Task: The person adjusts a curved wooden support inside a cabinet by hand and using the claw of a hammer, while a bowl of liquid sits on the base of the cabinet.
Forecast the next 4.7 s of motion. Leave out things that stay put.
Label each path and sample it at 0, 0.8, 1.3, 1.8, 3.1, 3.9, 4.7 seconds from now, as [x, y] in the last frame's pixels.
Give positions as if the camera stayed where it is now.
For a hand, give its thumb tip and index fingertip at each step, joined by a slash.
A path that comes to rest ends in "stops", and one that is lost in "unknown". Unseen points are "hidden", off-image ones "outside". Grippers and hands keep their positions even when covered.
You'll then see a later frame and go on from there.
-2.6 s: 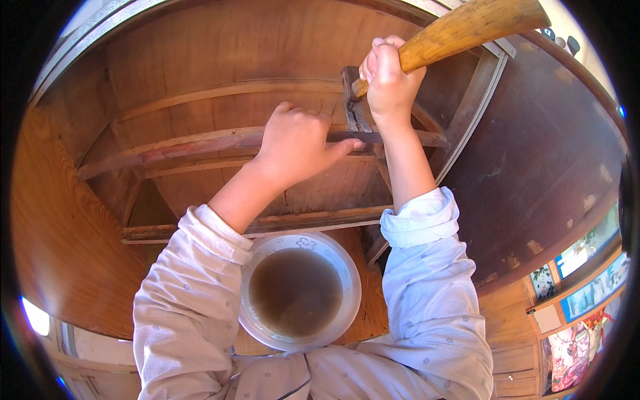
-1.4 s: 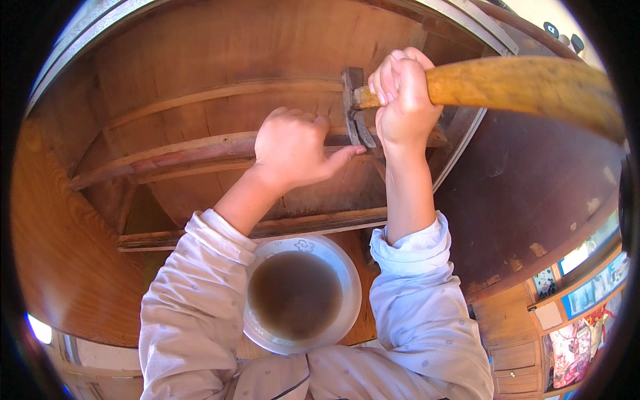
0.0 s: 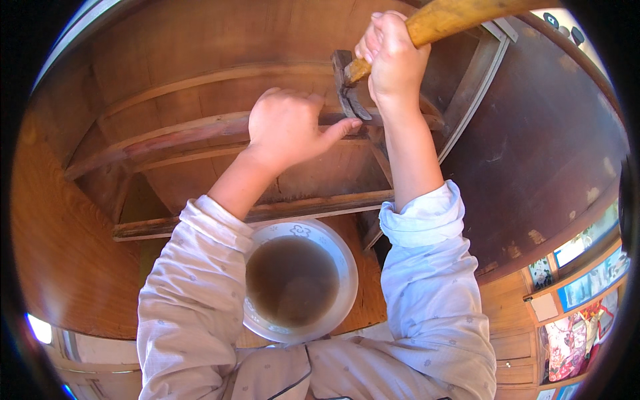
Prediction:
claw hammer with yellow wooden handle: [425, 27] [448, 52] [453, 98] [426, 27] [415, 29] [442, 70] [519, 217]
left hand: [352, 126]/[309, 118] [348, 131]/[309, 117] [352, 133]/[308, 116] [348, 130]/[311, 116] [352, 129]/[306, 118] [347, 133]/[308, 120] [338, 133]/[338, 105]
right hand: [379, 14]/[386, 36] [387, 28]/[398, 58] [412, 52]/[411, 82] [380, 16]/[384, 40] [366, 24]/[383, 50] [383, 45]/[393, 73] [518, 191]/[502, 210]

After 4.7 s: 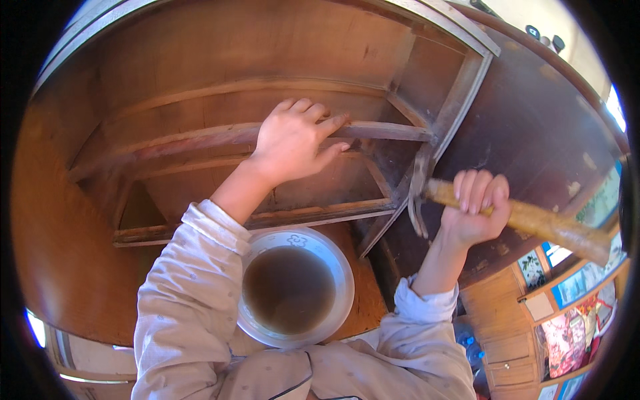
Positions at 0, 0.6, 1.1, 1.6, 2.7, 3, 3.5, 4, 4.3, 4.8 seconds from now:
claw hammer with yellow wooden handle: [505, 213] [458, 351] [445, 296] [398, 270] [391, 325] [391, 343] [408, 341] [290, 393] outside [87, 362]
left hand: [341, 145]/[341, 119] [351, 143]/[347, 138] [324, 170]/[337, 154] [216, 340]/[214, 336] [203, 329]/[193, 320] [203, 321]/[196, 312] [257, 322]/[256, 316] [232, 398]/[236, 391] outside [106, 376]/[114, 376]
right hand: [503, 190]/[489, 208] [444, 334]/[439, 347] [424, 292]/[425, 300] [382, 268]/[379, 277] [396, 315]/[389, 310] [398, 338]/[391, 330] [419, 335]/[407, 330] [359, 351]/[322, 347] [259, 395]/[255, 393] outside/[129, 395]

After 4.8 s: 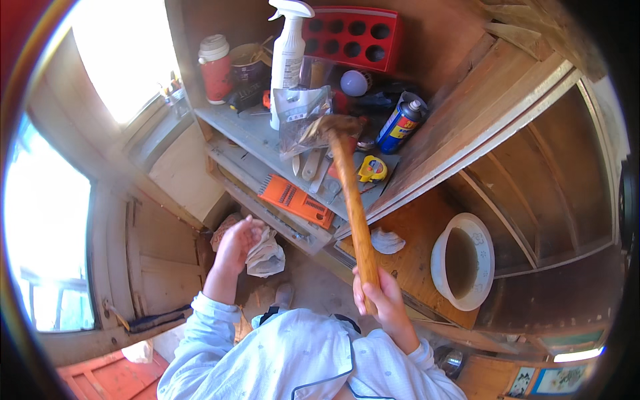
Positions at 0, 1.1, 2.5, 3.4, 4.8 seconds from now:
claw hammer with yellow wooden handle: [354, 208] [372, 137] [428, 237] hidden hidden
claw hammer with red grip: [337, 163] [354, 138] [505, 300] [522, 272] [596, 256]
left hand: [248, 218]/[261, 226] [358, 156]/[355, 164] [434, 346]/[450, 326] [514, 238]/[523, 229] [546, 224]/[555, 221]
right hand: [367, 283]/[354, 273] [373, 151]/[364, 156] [470, 323]/[472, 305] [515, 287]/[507, 277] unknown

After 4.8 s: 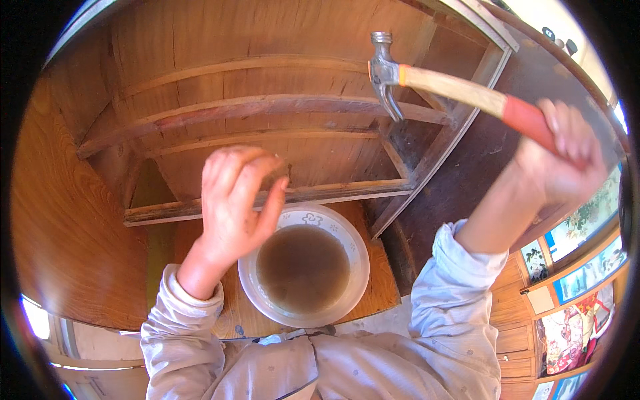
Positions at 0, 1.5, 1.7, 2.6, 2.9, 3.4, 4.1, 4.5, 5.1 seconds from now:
claw hammer with red grip: [485, 100] [245, 44] [242, 35] [174, 151] [226, 69] [257, 43] [273, 33] [298, 57] [265, 36]
left hand: [275, 179]/[275, 162] [238, 93]/[251, 66] [243, 111]/[251, 65] [260, 122]/[255, 68] [264, 129]/[233, 116] [268, 129]/[249, 68] [265, 122]/[254, 68] [261, 122]/[259, 64] [267, 124]/[258, 63]

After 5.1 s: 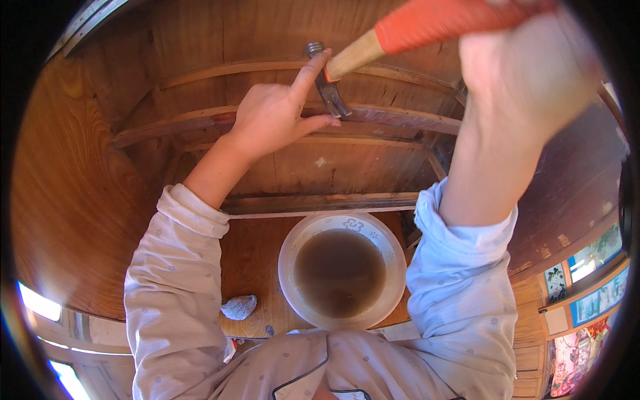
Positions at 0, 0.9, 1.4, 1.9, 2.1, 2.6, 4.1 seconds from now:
claw hammer with red grip: [395, 33] [292, 33] [302, 14] [284, 34] [278, 42] [271, 41] [280, 78]
left hand: [327, 125]/[320, 57] [325, 127]/[305, 61] [327, 141]/[305, 59] [326, 139]/[303, 63] [327, 138]/[303, 62] [326, 135]/[318, 71] [314, 119]/[311, 121]

